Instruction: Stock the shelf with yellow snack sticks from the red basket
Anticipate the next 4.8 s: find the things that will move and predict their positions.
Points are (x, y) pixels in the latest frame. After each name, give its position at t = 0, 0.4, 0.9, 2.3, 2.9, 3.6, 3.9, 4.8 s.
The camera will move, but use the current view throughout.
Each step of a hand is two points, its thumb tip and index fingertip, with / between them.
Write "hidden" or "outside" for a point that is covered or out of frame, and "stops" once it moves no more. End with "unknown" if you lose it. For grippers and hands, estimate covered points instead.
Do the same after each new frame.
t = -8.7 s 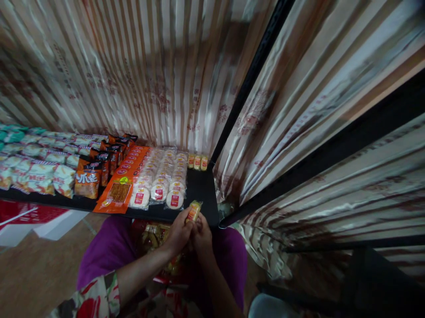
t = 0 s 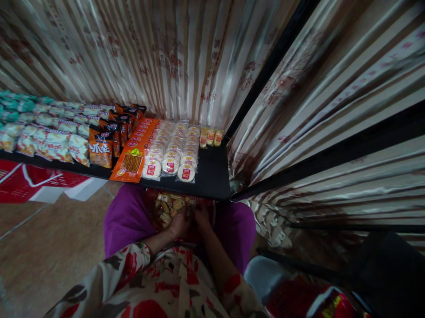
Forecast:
yellow snack stick pack: (190, 202) (190, 204) (192, 203) (195, 205) (196, 201) (202, 194) (208, 188) (212, 175)
right hand: (193, 207)/(194, 199) (193, 210)/(195, 200) (195, 210)/(196, 201) (203, 205)/(199, 200) (204, 207)/(200, 202) (203, 203)/(205, 195) (206, 196)/(210, 190) (211, 180)/(213, 176)

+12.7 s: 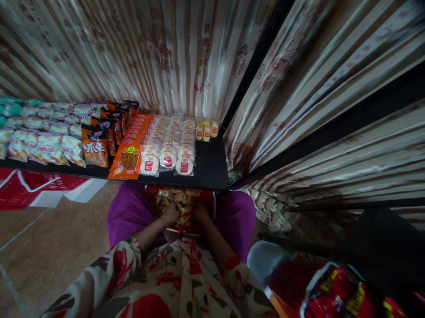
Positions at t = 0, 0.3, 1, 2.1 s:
yellow snack stick pack: hidden (185, 209) (186, 205) (196, 195)
left hand: (178, 211)/(181, 210) (176, 210)/(180, 210) (175, 211)/(180, 212) (184, 192)/(186, 192)

